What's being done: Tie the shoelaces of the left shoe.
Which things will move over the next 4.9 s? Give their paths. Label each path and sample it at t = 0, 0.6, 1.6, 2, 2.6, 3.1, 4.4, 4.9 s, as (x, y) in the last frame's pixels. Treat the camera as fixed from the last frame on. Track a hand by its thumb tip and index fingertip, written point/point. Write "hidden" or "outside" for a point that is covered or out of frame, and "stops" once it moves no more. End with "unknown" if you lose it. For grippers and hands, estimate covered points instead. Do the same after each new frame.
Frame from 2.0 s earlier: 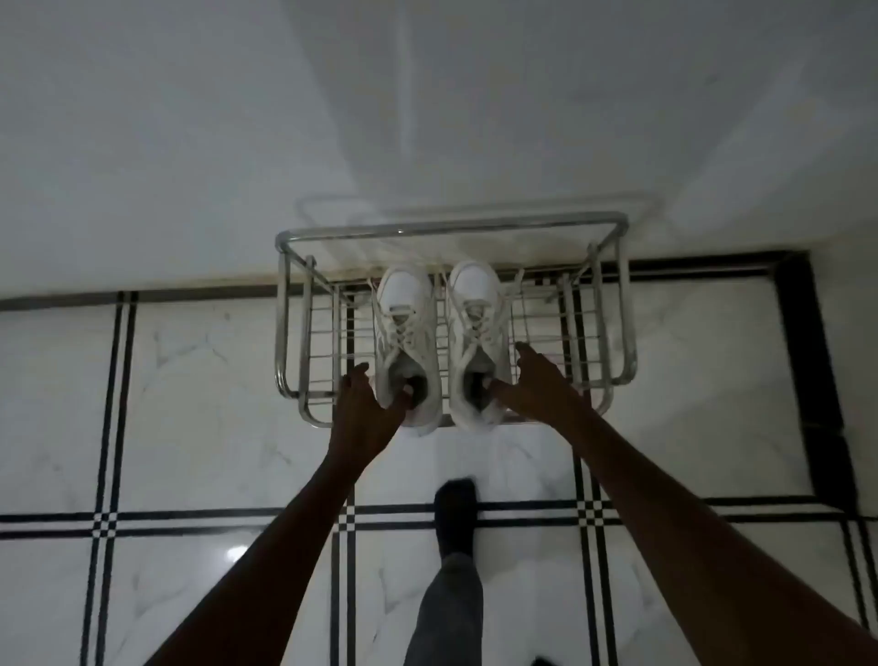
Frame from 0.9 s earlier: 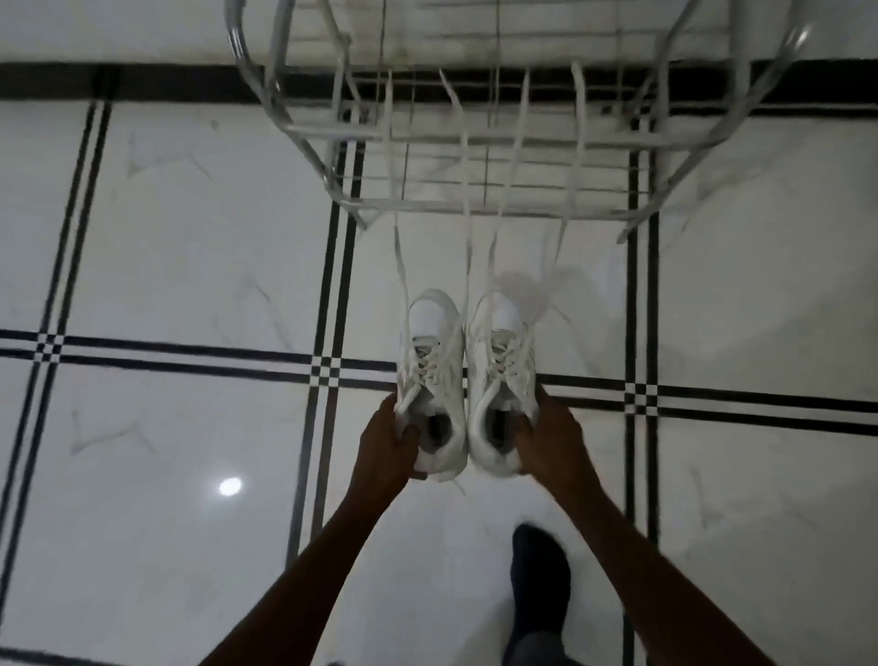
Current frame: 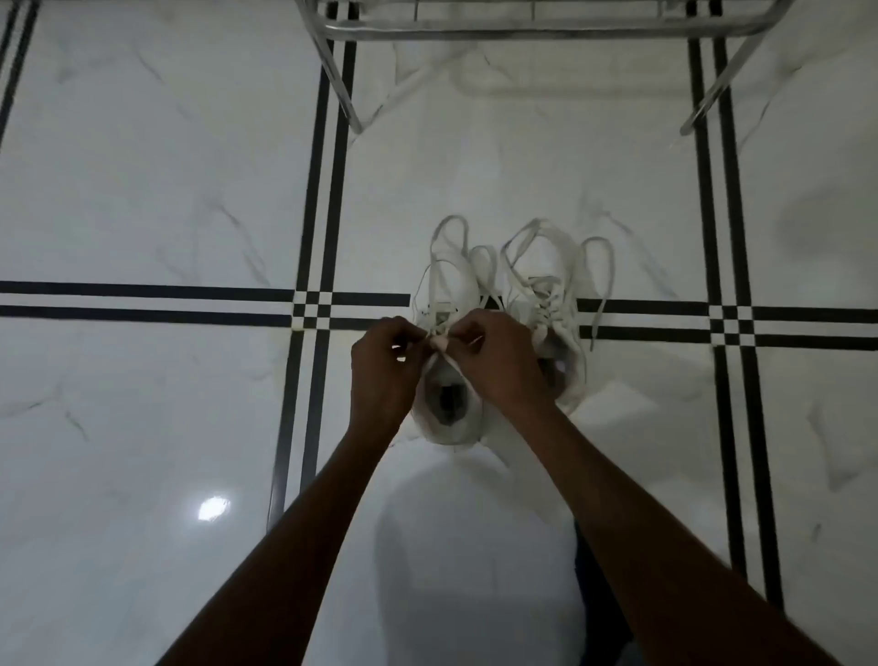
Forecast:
white sneaker: (449, 360) (446, 365) (434, 377) (422, 393) (424, 384) (431, 368) (427, 374) (422, 388)
left hand: (427, 341)/(427, 340) (426, 338)/(417, 345) (414, 334)/(417, 343) (391, 298)/(410, 318) (386, 315)/(389, 288) (302, 361)/(298, 363) (375, 378)/(383, 372) (370, 310)/(400, 340)
right hand: (445, 336)/(451, 337) (446, 349)/(461, 355) (446, 323)/(442, 332) (387, 359)/(390, 369) (420, 336)/(423, 320) (484, 319)/(496, 343) (470, 361)/(466, 365) (464, 290)/(436, 326)

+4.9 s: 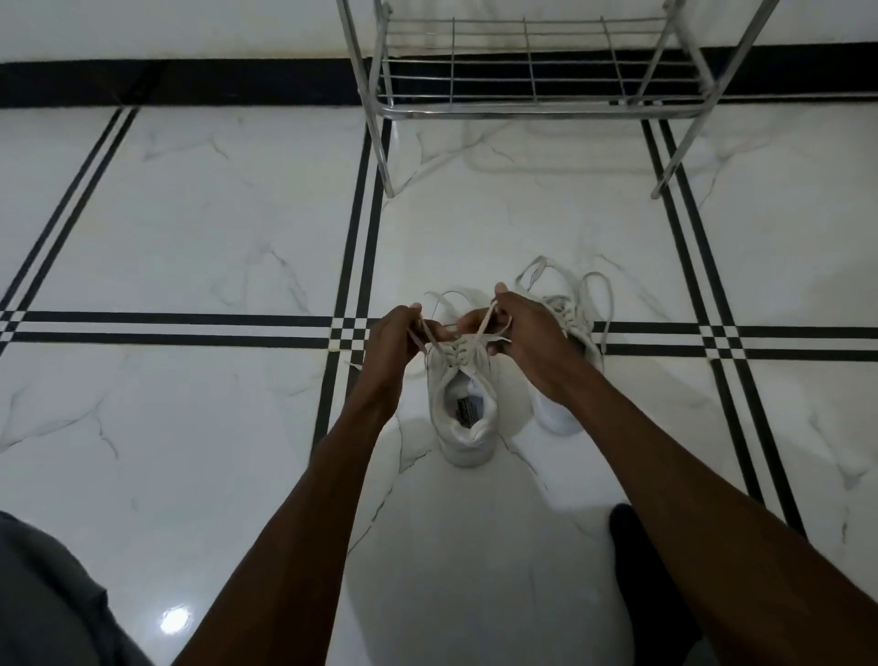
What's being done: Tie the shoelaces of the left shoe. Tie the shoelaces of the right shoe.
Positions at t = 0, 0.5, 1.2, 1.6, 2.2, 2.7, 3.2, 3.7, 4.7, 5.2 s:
white sneaker: (461, 378) (461, 375) (461, 374) (462, 374) (462, 365) (463, 371) (463, 371) (464, 373) (421, 354) (421, 354)
white sneaker: (567, 342) (567, 342) (567, 342) (567, 342) (567, 342) (567, 342) (567, 342) (567, 342) (574, 347) (532, 360)
left hand: (415, 310)/(443, 331) (437, 320)/(450, 299) (437, 336)/(418, 323) (437, 321)/(426, 305) (397, 358)/(410, 352) (391, 376)/(407, 366) (430, 361)/(438, 360) (430, 352)/(432, 357) (548, 344)/(540, 339) (521, 342)/(507, 349)
right hand: (497, 289)/(473, 319) (470, 327)/(468, 306) (452, 323)/(446, 321) (467, 333)/(465, 333) (513, 336)/(533, 333) (532, 340)/(550, 331) (509, 353)/(502, 358) (497, 366)/(491, 356) (577, 361)/(582, 345) (535, 330)/(536, 336)

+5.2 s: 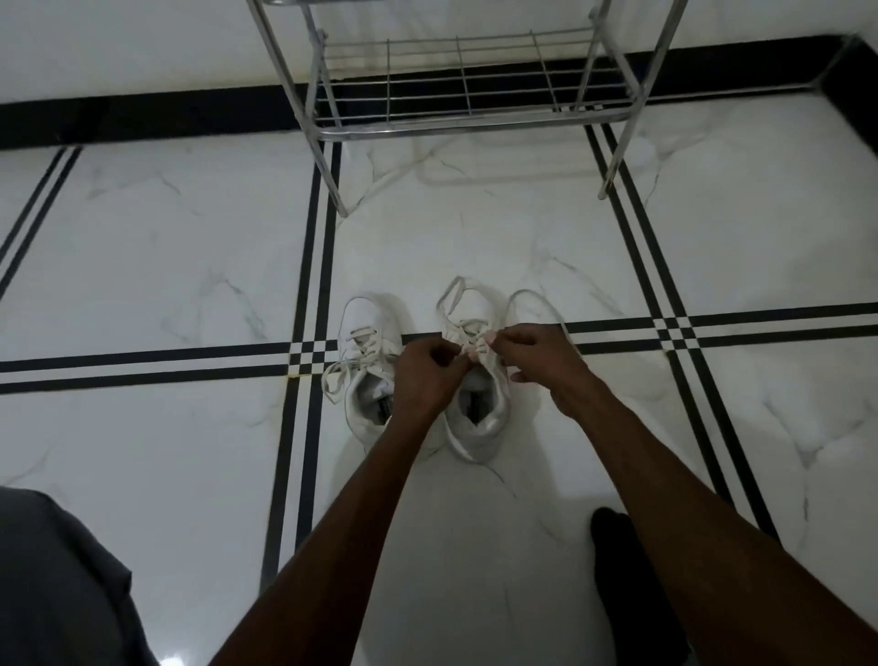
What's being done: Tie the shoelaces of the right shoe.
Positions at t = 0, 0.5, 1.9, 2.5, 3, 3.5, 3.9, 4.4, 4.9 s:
left hand: (475, 352)/(463, 360) (462, 355)/(453, 358) (448, 334)/(445, 347) (447, 306)/(463, 333) (445, 310)/(456, 329) (452, 315)/(452, 331) (445, 314)/(456, 330) (467, 323)/(473, 317) (375, 266)/(375, 310)
right hand: (486, 339)/(491, 345) (474, 357)/(494, 360) (485, 328)/(478, 335) (445, 335)/(455, 353) (455, 336)/(466, 353) (469, 310)/(461, 313) (478, 348)/(478, 342) (472, 316)/(483, 313) (491, 320)/(497, 313)

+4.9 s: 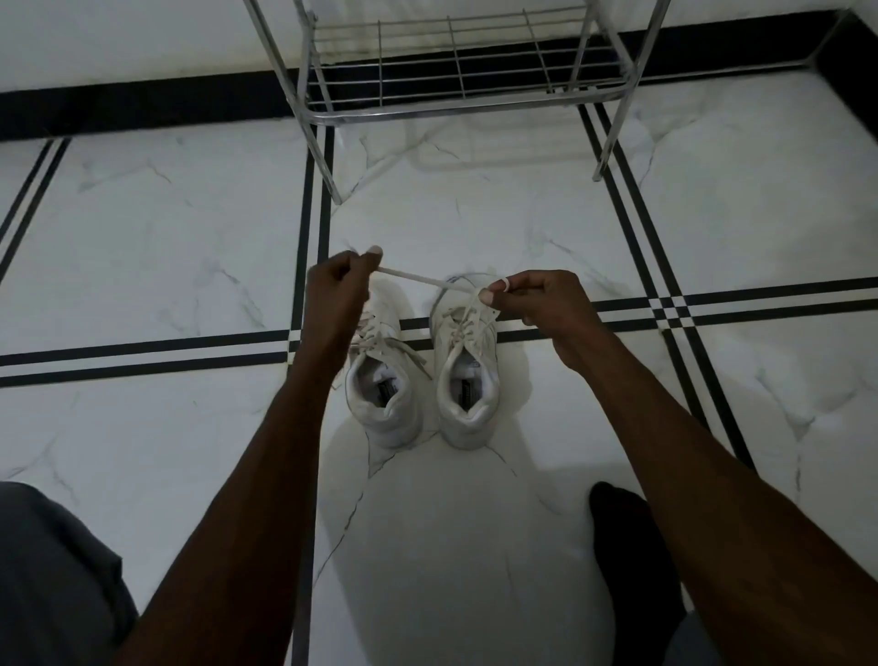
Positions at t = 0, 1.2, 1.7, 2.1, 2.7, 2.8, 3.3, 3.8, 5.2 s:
left hand: (371, 249)/(373, 293) (422, 343)/(434, 314) (414, 347)/(433, 344) (405, 364)/(432, 349) (430, 307)/(442, 338) (426, 284)/(448, 314) (451, 311)/(468, 294) (458, 311)/(439, 290) (382, 359)/(397, 363)
right hand: (488, 300)/(494, 294) (502, 332)/(518, 305) (510, 348)/(506, 349) (511, 347)/(507, 350) (509, 308)/(499, 326) (508, 271)/(491, 294) (481, 301)/(486, 286) (466, 295)/(460, 296) (527, 350)/(535, 354)

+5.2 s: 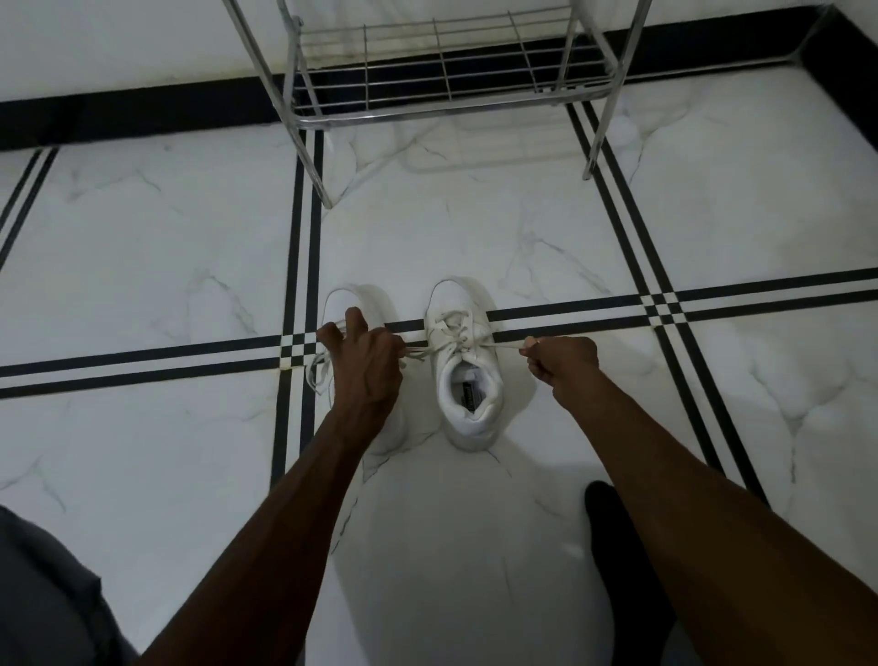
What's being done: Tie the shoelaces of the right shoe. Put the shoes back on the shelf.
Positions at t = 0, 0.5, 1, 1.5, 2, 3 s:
white sneaker: (357, 364) (357, 364) (357, 364) (362, 365) (391, 125) outside
white sneaker: (464, 363) (465, 365) (464, 364) (448, 350) (484, 212) outside
left hand: (374, 363)/(389, 367) (399, 359)/(422, 360) (401, 335)/(387, 310) (365, 398)/(352, 350) (370, 258)/(353, 215) outside
right hand: (520, 350)/(528, 354) (499, 336)/(491, 346) (479, 347)/(486, 345) (454, 361)/(465, 347) (504, 231)/(519, 226) outside

